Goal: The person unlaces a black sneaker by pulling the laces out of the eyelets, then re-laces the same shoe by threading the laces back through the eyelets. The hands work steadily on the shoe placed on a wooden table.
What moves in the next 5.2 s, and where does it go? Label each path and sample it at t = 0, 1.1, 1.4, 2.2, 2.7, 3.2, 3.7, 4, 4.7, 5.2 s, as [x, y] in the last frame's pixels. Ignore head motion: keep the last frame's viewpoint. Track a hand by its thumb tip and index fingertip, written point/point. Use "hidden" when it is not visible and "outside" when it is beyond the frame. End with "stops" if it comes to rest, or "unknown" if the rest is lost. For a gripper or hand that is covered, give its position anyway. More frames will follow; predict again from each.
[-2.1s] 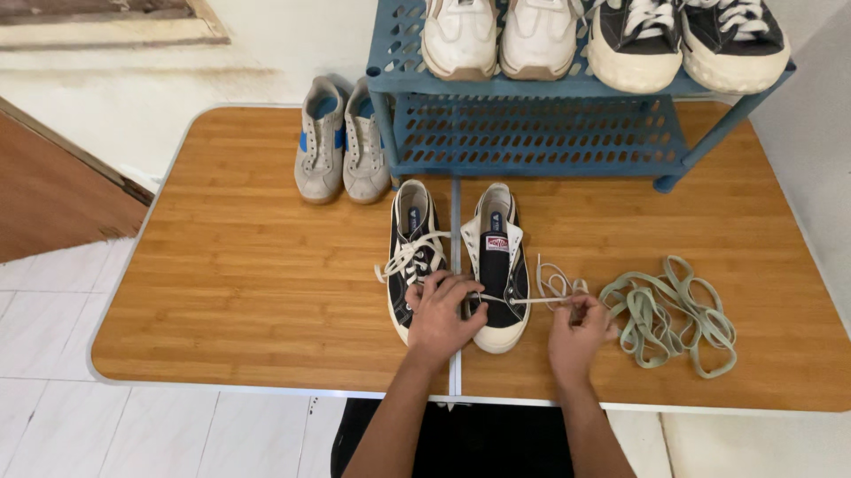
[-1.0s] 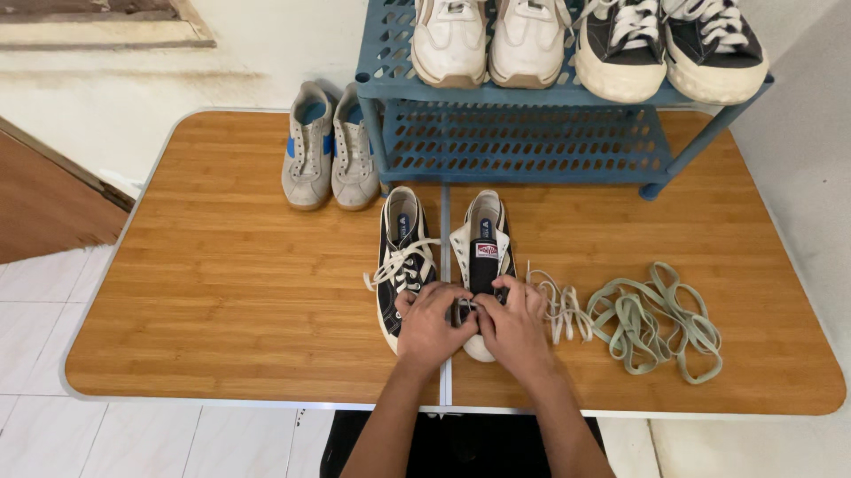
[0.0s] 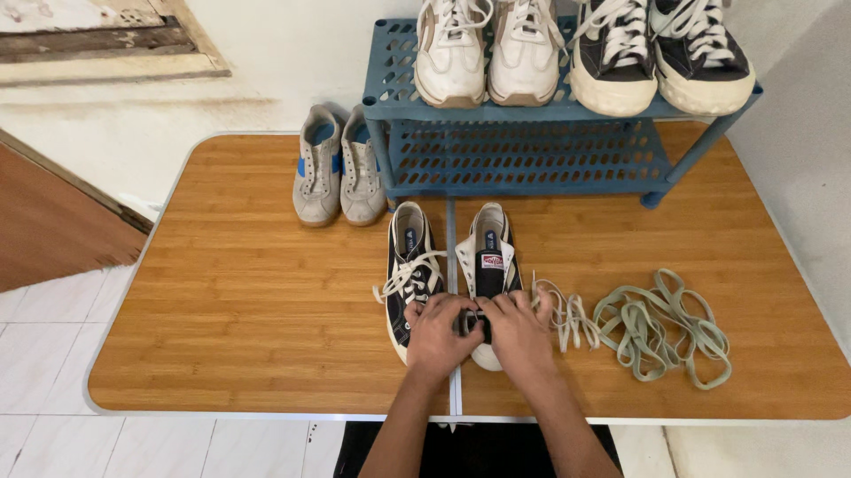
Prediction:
black sneaker with white stripe: [489, 283] [491, 286] [491, 286] [491, 287] [490, 286] [492, 287] [491, 288] [491, 285] [475, 273] [475, 273]
white shoelace: [565, 316] [567, 310] [562, 307] [557, 305] [558, 290] [558, 295] [552, 295] [547, 296] [587, 223] [610, 220]
left hand: [479, 326]/[473, 309] [480, 326]/[473, 309] [486, 330]/[473, 309] [486, 331]/[473, 310] [485, 329]/[472, 309] [486, 329]/[473, 309] [485, 330]/[473, 310] [484, 328]/[473, 307] [548, 316]/[536, 268] [553, 299]/[545, 260]
right hand: [497, 319]/[480, 300] [522, 311]/[516, 284] [512, 321]/[513, 308] [589, 296]/[597, 289] [521, 318]/[522, 311] [545, 319]/[559, 296] [536, 325]/[542, 291] [539, 321]/[534, 308] [591, 257]/[590, 245] [574, 276]/[575, 259]

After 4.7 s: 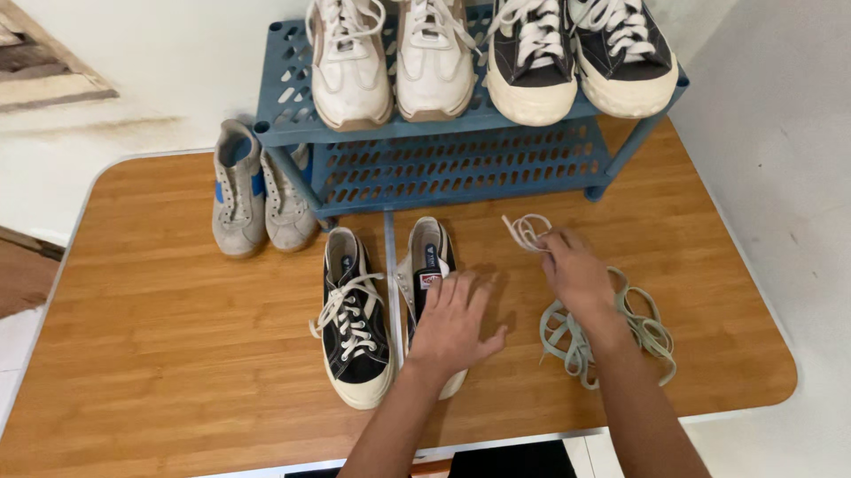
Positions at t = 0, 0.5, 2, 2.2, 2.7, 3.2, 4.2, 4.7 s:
black sneaker with white stripe: [428, 285] [428, 285] [482, 271] [460, 268] [413, 251] [399, 217] [370, 209] [367, 207]
white shoelace: [529, 234] [550, 233] [509, 254] stops
left hand: [502, 329]/[486, 280] [512, 305]/[501, 264] [501, 367]/[464, 293] [494, 365]/[448, 286] [454, 340]/[404, 268] [430, 298]/[399, 233] [397, 293]/[372, 230] [401, 289]/[367, 237]
right hand: [546, 260]/[545, 247] [529, 281]/[529, 263] [510, 314]/[513, 309] [495, 307]/[498, 301] [449, 285]/[453, 278] [426, 247]/[435, 242] [399, 254]/[394, 219] [393, 252]/[398, 219]

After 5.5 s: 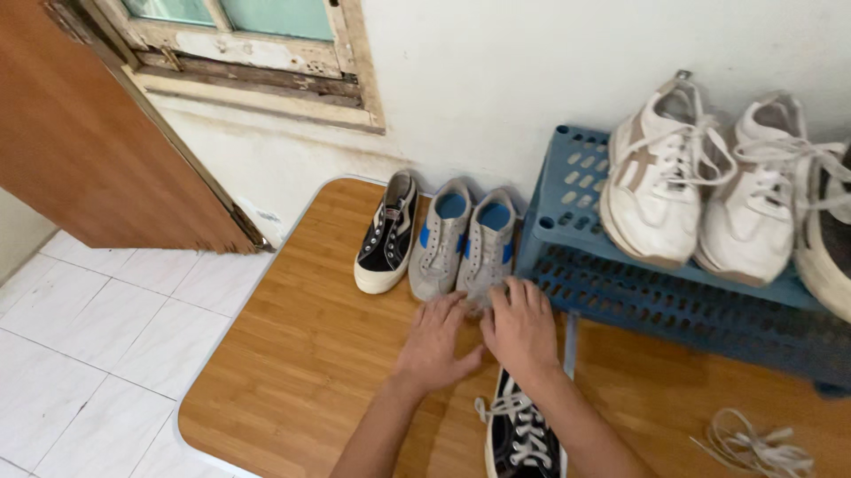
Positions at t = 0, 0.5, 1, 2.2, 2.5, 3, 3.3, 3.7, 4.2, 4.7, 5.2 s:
black sneaker with white stripe: [524, 432] [463, 333] stops
white shoelace: [520, 422] [520, 422] [520, 422] [463, 308] [462, 308] [465, 314] [461, 315] [463, 312] [464, 311] [467, 309] [463, 315]
left hand: [481, 354]/[472, 302] [462, 382]/[435, 337] [448, 372]/[435, 327] [449, 358]/[440, 315] [449, 358]/[442, 311] [452, 365]/[442, 311] [454, 365]/[445, 314] [452, 363]/[447, 313] [451, 363]/[446, 312] [450, 365]/[445, 312] [453, 365]/[430, 303]
right hand: [490, 313]/[496, 291] [493, 342]/[506, 322] [479, 355]/[491, 341] [515, 300]/[518, 292] [541, 297]/[544, 289] [561, 333]/[564, 328] [507, 312]/[517, 289] [507, 302]/[509, 296] [536, 301]/[539, 296] [549, 308]/[554, 298] [475, 314]/[475, 286]

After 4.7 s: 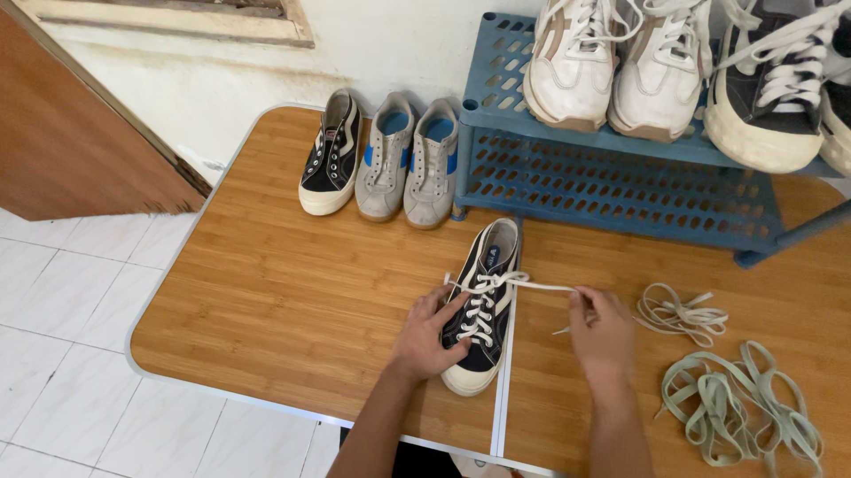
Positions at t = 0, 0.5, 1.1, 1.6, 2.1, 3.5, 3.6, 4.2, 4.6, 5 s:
left hand: [466, 345]/[465, 292] [469, 346]/[452, 281] [463, 326]/[459, 293] [429, 281]/[415, 259] [462, 294]/[465, 273] [486, 295]/[483, 277] [486, 293]/[482, 285] [415, 271]/[441, 268] [379, 259]/[400, 253] [397, 290]/[401, 268]
right hand: [573, 299]/[580, 289] [497, 297]/[499, 269] [509, 282]/[509, 272] [518, 295]/[517, 288] [524, 302]/[524, 296] [503, 289]/[508, 282] [504, 288]/[507, 285] [519, 289]/[517, 281] [519, 281]/[514, 278] [568, 275]/[563, 273]

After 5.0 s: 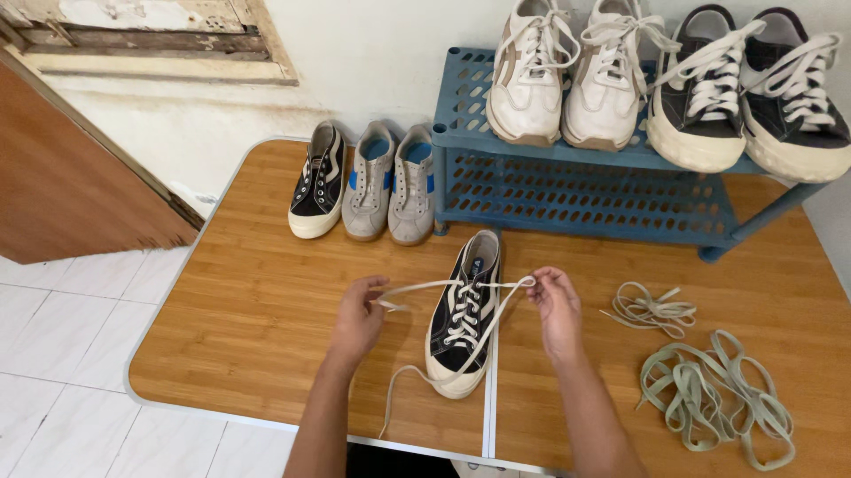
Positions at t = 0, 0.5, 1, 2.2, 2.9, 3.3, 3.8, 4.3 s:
white shoelace: [465, 295] [466, 304] [465, 311] [465, 312] [461, 295] [463, 297] [463, 304] [466, 311]
left hand: [381, 301]/[384, 280] [475, 360]/[466, 350] [489, 380]/[478, 361] [464, 288]/[458, 285] [443, 297]/[436, 293] [441, 317]/[440, 293] [465, 330]/[446, 304] [466, 329]/[457, 318]
right hand: [539, 277]/[534, 276] [529, 318]/[534, 302] [512, 362]/[505, 356] [489, 294]/[474, 267] [474, 290]/[484, 279] [466, 309]/[487, 278] [473, 313]/[479, 280] [473, 316]/[480, 293]

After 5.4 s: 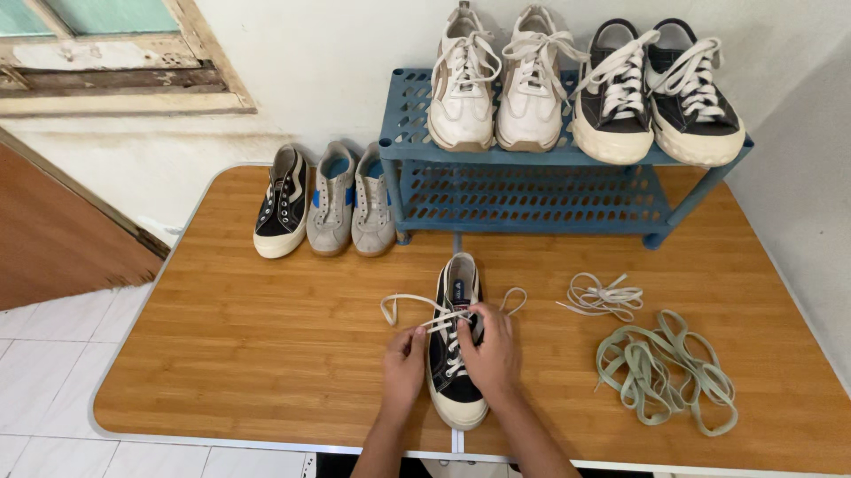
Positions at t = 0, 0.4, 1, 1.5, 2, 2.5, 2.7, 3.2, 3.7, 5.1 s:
white shoelace: [447, 321] [464, 324] [459, 320] [434, 317] [460, 318] [455, 315] [441, 315] [437, 315] [459, 319] [412, 323]
left hand: [420, 327]/[424, 323] [469, 315]/[465, 307] [447, 317]/[441, 305] [373, 314]/[372, 318] [459, 315]/[451, 300] [436, 311]/[437, 298] [399, 300]/[394, 293] [390, 305]/[382, 288] [453, 318]/[455, 305] [458, 330]/[447, 331]

